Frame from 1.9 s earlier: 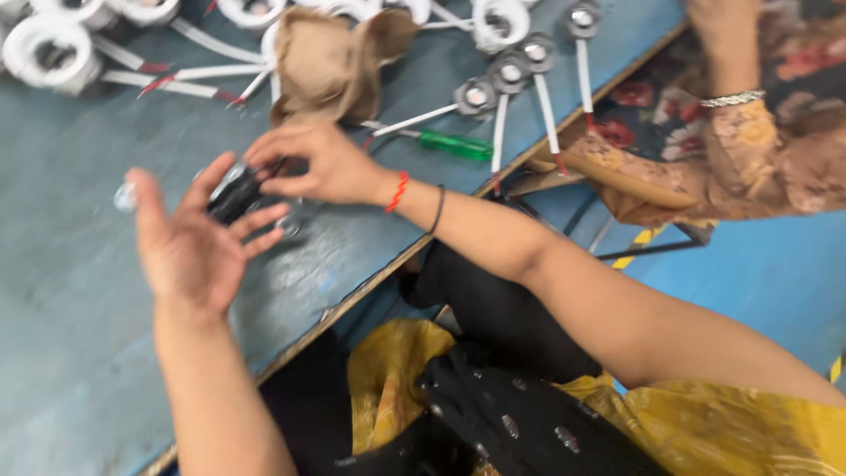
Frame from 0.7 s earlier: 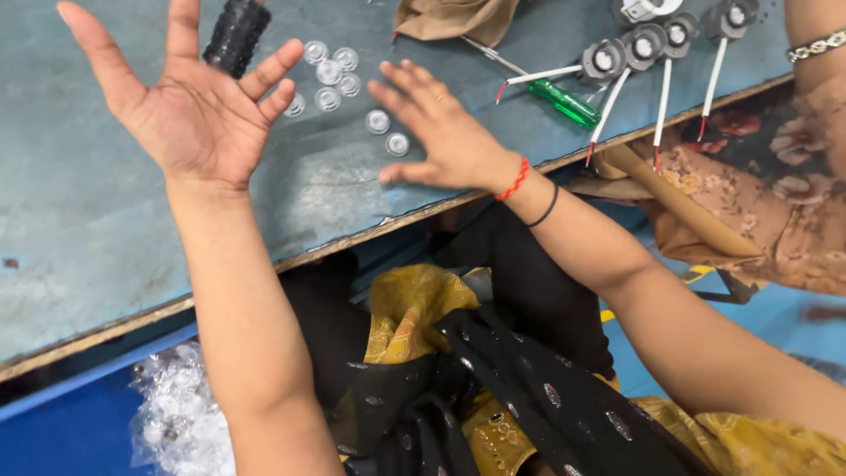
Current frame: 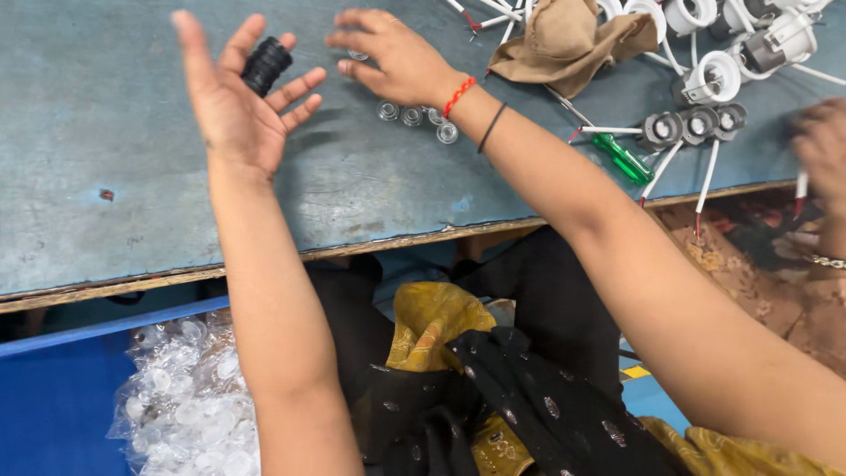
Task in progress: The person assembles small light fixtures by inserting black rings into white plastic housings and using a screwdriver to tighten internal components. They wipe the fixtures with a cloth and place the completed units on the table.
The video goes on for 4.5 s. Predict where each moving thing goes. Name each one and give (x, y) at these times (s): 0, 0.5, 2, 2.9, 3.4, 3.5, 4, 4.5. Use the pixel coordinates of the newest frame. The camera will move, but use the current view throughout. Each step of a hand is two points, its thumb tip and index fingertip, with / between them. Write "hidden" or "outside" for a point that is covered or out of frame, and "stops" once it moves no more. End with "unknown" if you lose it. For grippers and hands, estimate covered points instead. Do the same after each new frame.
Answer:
bunch of black rings: (266, 65) (319, 22) (388, 34) (405, 37) (393, 44) (397, 45) (372, 23) (372, 23)
bunch of clear round lenses: (412, 112) (422, 100) (422, 100) (422, 100) (422, 100) (422, 100) (422, 100) (415, 86)
left hand: (174, 32)/(258, 18) (370, 22)/(349, 20) outside (382, 15)/(359, 10) (365, 83)/(327, 21) (374, 84)/(339, 20) (370, 97)/(352, 47) (372, 87)/(373, 66)
right hand: (345, 73)/(335, 44) (487, 64)/(475, 52) (429, 48)/(413, 19) (432, 51)/(417, 23) (413, 73)/(415, 18) (410, 76)/(411, 16) (439, 82)/(429, 49) (434, 87)/(421, 66)

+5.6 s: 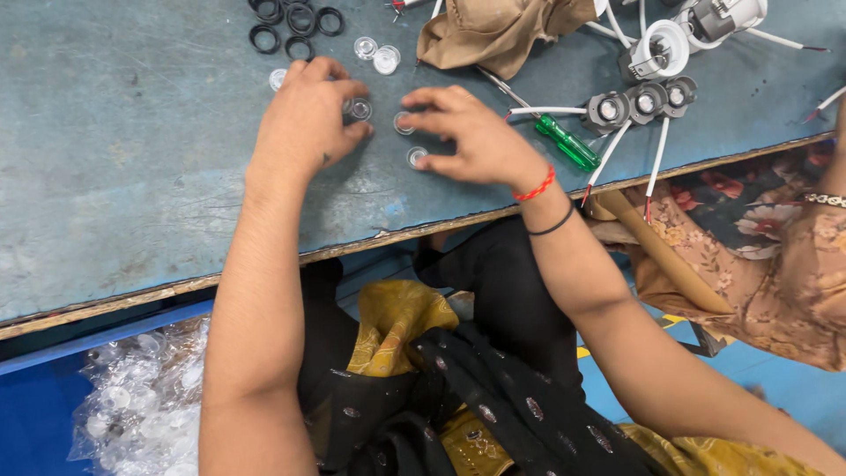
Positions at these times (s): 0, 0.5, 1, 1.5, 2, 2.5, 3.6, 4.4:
bunch of clear round lenses: (368, 100) (360, 85) (360, 85) (360, 85) (342, 83) (357, 76) (365, 80) (365, 80)
left hand: (359, 129)/(364, 94) (258, 59)/(243, 52) (220, 77)/(181, 61) (278, 131)/(254, 101) (303, 125)/(291, 87) (312, 112)/(295, 64) (302, 293)/(304, 255) (397, 305)/(417, 287)
right hand: (421, 161)/(405, 128) (406, 106)/(399, 88) (378, 284)/(375, 277) (444, 207)/(446, 197) (364, 145)/(374, 54) (384, 130)/(396, 73) (462, 212)/(449, 195) (467, 173)/(470, 160)

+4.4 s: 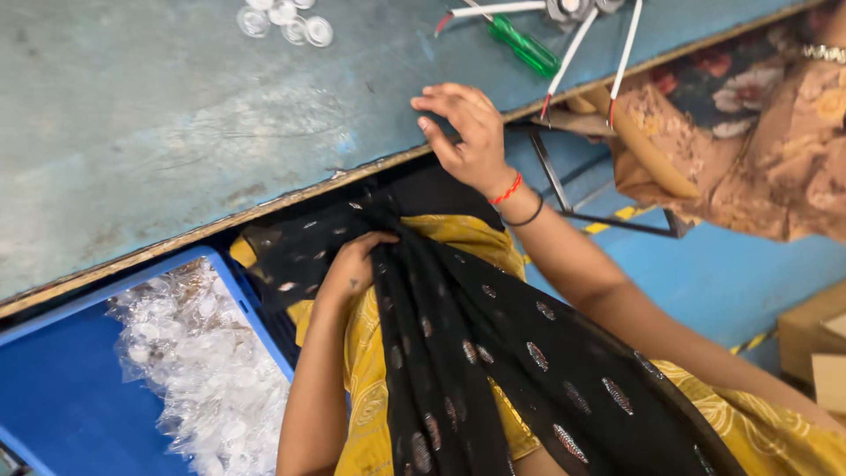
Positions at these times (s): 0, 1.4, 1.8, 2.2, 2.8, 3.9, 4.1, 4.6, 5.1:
gray light module with white wire: (568, 7) (568, 7) (568, 7) (568, 7) (546, 42) (375, 147) (431, 121) (507, 65) (525, 79)
left hand: (378, 260)/(395, 239) (135, 149)/(83, 132) (144, 157)/(95, 141) (135, 161)/(84, 142) (130, 165)/(79, 149) (339, 178)/(322, 153) (325, 171)/(315, 156) (318, 169)/(310, 154) (312, 240)/(267, 219)
right hand: (421, 120)/(421, 106) (402, 123)/(406, 121) (395, 118)/(400, 117) (417, 121)/(418, 113) (530, 72)/(563, 30) (371, 176)/(369, 121) (418, 152)/(427, 98) (504, 71)/(519, 44) (420, 122)/(424, 116)

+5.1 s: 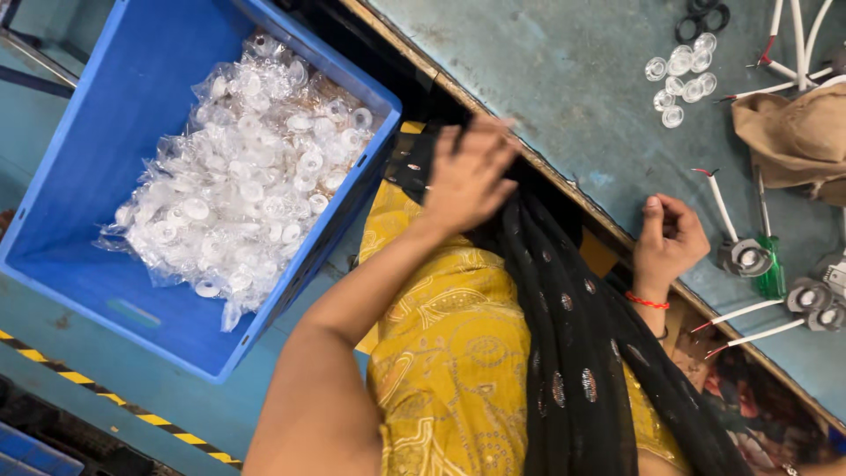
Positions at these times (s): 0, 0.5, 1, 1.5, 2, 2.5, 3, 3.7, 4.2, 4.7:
left hand: (505, 184)/(507, 142) (356, 203)/(340, 192) (388, 187)/(369, 179) (383, 166)/(373, 162) (544, 110)/(549, 81) (609, 2)/outside (611, 5)/outside outside unknown
right hand: (653, 195)/(658, 195) (631, 186)/(639, 187) (653, 200)/(661, 204) (634, 195)/(642, 200) (634, 191)/(644, 194) (642, 198)/(651, 200) (635, 188)/(643, 192) (630, 181)/(639, 185) (503, 236)/(511, 230) (504, 161)/(508, 148)

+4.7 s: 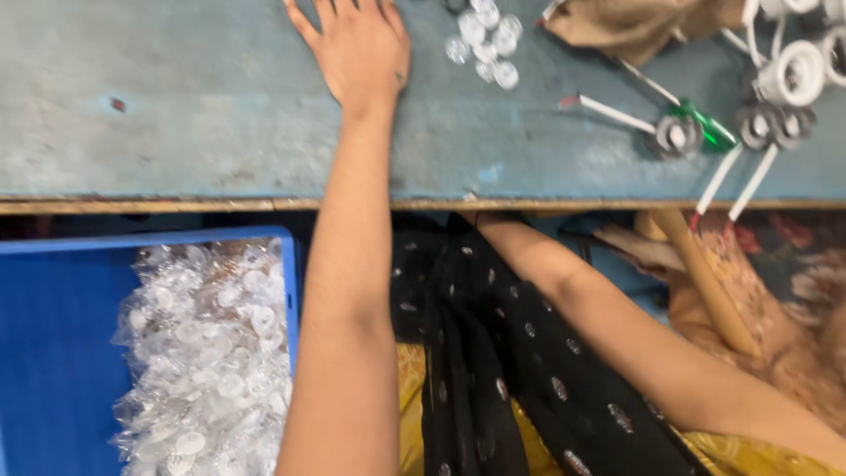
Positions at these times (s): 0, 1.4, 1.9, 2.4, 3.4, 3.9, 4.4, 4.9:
gray light module with white wire: (677, 134) (677, 134) (677, 134) (677, 134) (677, 134) (677, 134) (677, 134) (599, 115)
right hand: (420, 181)/(418, 167) (434, 227)/(427, 215) (396, 180)/(398, 168) (437, 140)/(441, 133) (500, 146)/(502, 139) (579, 204)/(590, 187) (672, 129)/(690, 112) (573, 139)/(592, 127)

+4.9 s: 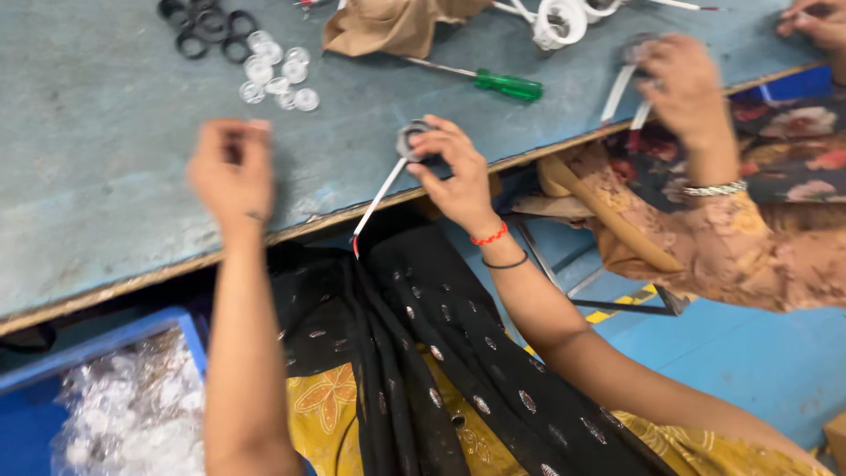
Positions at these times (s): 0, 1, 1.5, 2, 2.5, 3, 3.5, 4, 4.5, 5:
gray light module with white wire: (416, 139) (345, 163) (326, 151) (230, 139) (257, 150) (246, 166) (263, 184) (249, 209) (246, 219) (223, 217)
green-handled screwdriver: (484, 78) (484, 78) (484, 78) (483, 87) (473, 133) (427, 206) (389, 247) (364, 235) (349, 238) (336, 229)
left hand: (266, 129)/(250, 132) (360, 185)/(331, 120) (347, 164)/(313, 118) (244, 153)/(217, 106) (249, 153)/(234, 117) (240, 156)/(230, 138) (228, 168)/(245, 143) (214, 186)/(226, 167) (207, 190)/(231, 181) (173, 187)/(202, 179)
right hand: (414, 165)/(421, 149) (357, 167)/(349, 143) (424, 115)/(426, 101) (491, 102)/(495, 84) (481, 148)/(484, 131) (431, 217)/(413, 217) (384, 261)/(381, 254) (361, 252)/(358, 235) (344, 250)/(341, 234) (333, 239)/(327, 224)

